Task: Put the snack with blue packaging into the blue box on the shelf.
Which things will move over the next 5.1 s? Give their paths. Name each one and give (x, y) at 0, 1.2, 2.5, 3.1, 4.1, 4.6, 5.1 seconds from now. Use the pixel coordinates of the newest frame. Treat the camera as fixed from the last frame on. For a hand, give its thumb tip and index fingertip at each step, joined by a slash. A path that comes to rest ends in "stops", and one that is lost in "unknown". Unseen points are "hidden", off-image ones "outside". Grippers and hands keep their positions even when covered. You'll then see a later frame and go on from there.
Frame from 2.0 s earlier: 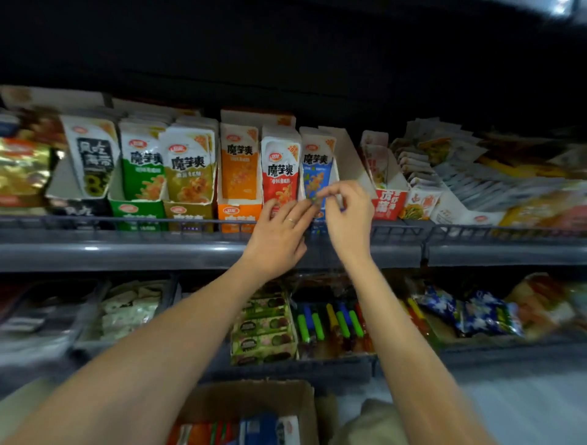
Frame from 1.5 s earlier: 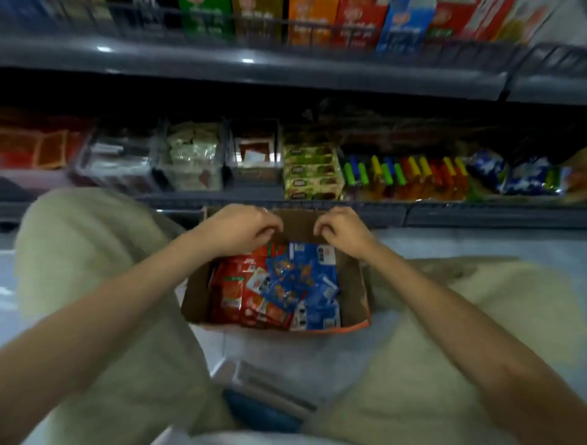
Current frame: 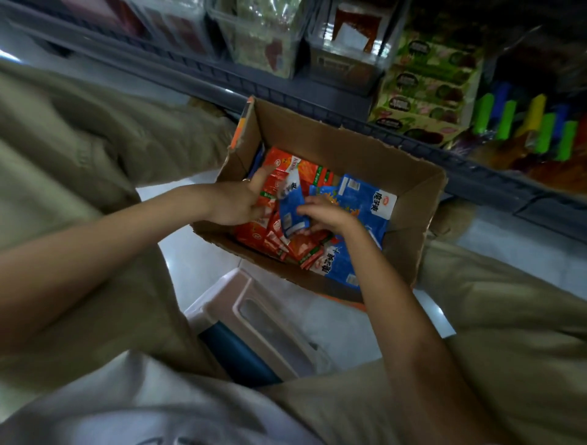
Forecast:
bunch of blue snack packets: (293, 204) (201, 140) (377, 200) (484, 121) hidden hidden hidden
left hand: (269, 207)/(274, 163) (205, 138)/(211, 140) (401, 179)/(408, 141) (451, 110)/outside unknown
right hand: (295, 210)/(291, 208) (246, 186)/(249, 177) (383, 163)/(419, 99) (525, 6)/(516, 2) unknown

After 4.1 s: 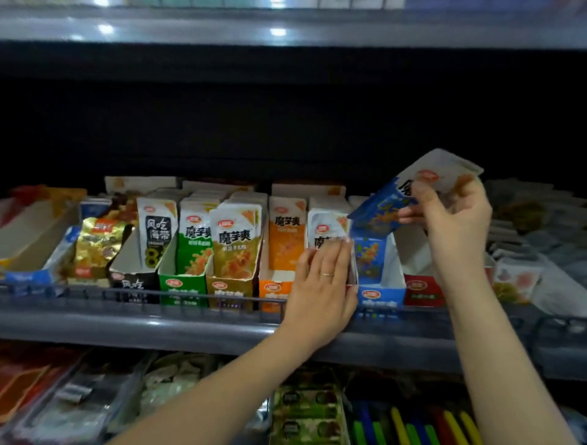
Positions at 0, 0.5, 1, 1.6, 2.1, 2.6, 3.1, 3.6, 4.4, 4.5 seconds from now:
bunch of blue snack packets: (411, 195) (412, 204) (383, 234) (374, 242) stops
left hand: (356, 285)/(344, 243) (357, 296)/(365, 282) (357, 294)/(362, 280) (358, 296)/(365, 280) (358, 296)/(363, 281) (356, 297)/(361, 283) (324, 383)/(341, 344) outside outside outside
right hand: (417, 180)/(434, 176) (417, 190)/(433, 185) (379, 225)/(394, 203) (378, 242)/(389, 204) (369, 260)/(353, 251) (374, 252)/(357, 249) (374, 352)/(363, 344) outside outside outside

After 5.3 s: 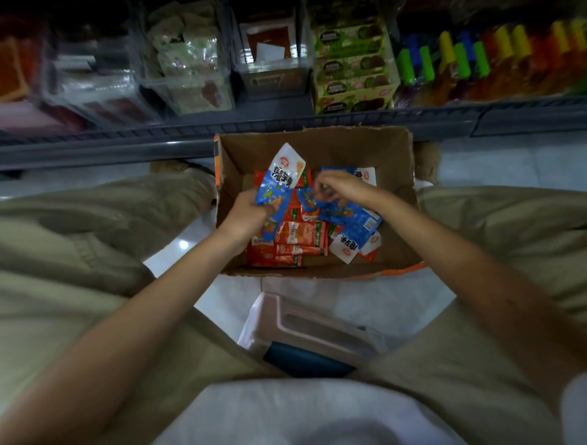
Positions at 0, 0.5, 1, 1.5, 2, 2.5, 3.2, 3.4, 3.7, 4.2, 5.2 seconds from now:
bunch of blue snack packets: (277, 190) (284, 195) (275, 189) (278, 127) (395, 53) hidden hidden hidden outside outside outside
left hand: (278, 203)/(283, 192) (282, 208)/(283, 198) (277, 191)/(280, 184) (274, 136)/(290, 125) (386, 92)/(393, 44) unknown
right hand: (314, 182)/(315, 196) (363, 229)/(349, 211) (327, 204)/(331, 203) (281, 114)/(275, 122) outside unknown

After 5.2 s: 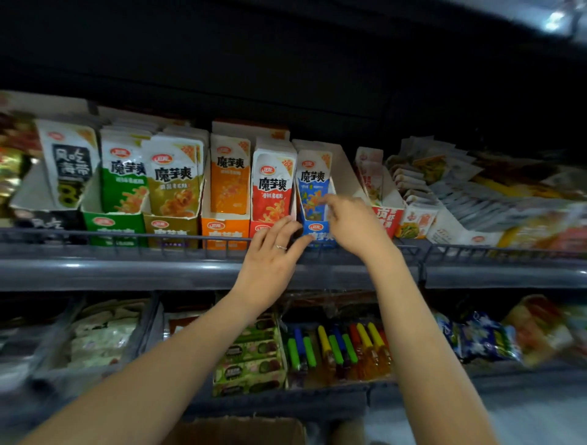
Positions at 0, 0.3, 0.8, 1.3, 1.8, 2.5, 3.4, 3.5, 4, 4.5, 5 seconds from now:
bunch of blue snack packets: hidden hidden hidden outside outside outside outside outside outside outside (186, 358)
left hand: (286, 257)/(303, 234) (255, 275)/(271, 229) (259, 290)/(285, 256) outside outside outside outside outside outside outside (203, 355)/(190, 317)
right hand: (332, 210)/(318, 197) (317, 240)/(300, 217) (312, 252)/(303, 220) outside outside outside outside outside outside outside/(171, 407) (215, 324)/(217, 323)

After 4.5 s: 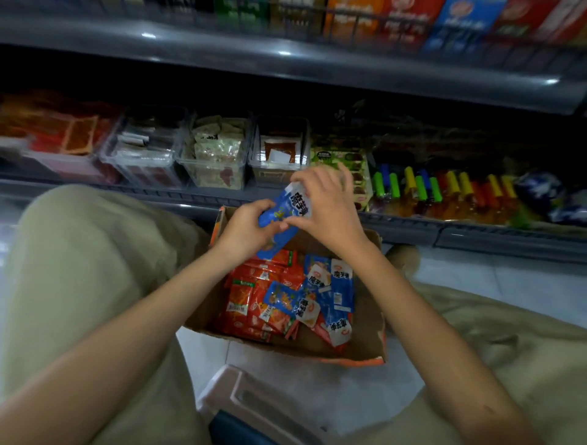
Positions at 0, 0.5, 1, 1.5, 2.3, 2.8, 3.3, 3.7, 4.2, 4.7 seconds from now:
bunch of blue snack packets: (283, 217) (368, 77) outside outside outside outside outside outside stops
left hand: (285, 221)/(280, 215) (350, 114)/(344, 69) outside (430, 33)/outside (432, 30)/outside (430, 29)/outside (428, 32)/outside (422, 41)/outside (284, 245)/(288, 242) (261, 280)/(268, 274)
right hand: (284, 218)/(294, 182) (362, 87)/(370, 81) outside outside outside outside outside outside (338, 244)/(336, 243) (306, 313)/(307, 284)

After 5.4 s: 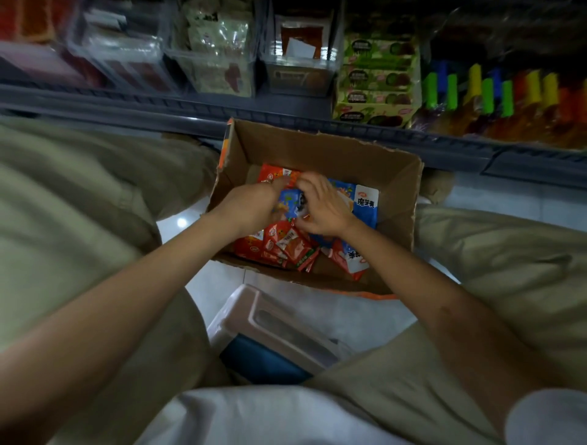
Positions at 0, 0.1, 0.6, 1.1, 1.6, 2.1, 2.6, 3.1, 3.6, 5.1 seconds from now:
bunch of blue snack packets: (293, 204) (291, 189) (289, 180) (291, 176) (292, 156) (320, 34) hidden hidden hidden hidden
left hand: (283, 210)/(289, 171) (278, 193)/(293, 154) (270, 185)/(279, 180) (271, 182)/(279, 174) (300, 157)/(287, 174) (309, 82)/(304, 42) unknown
right hand: (294, 212)/(295, 180) (295, 196)/(305, 155) (339, 246)/(351, 224) (339, 212)/(340, 204) (308, 131)/(292, 116) (344, 35)/outside unknown

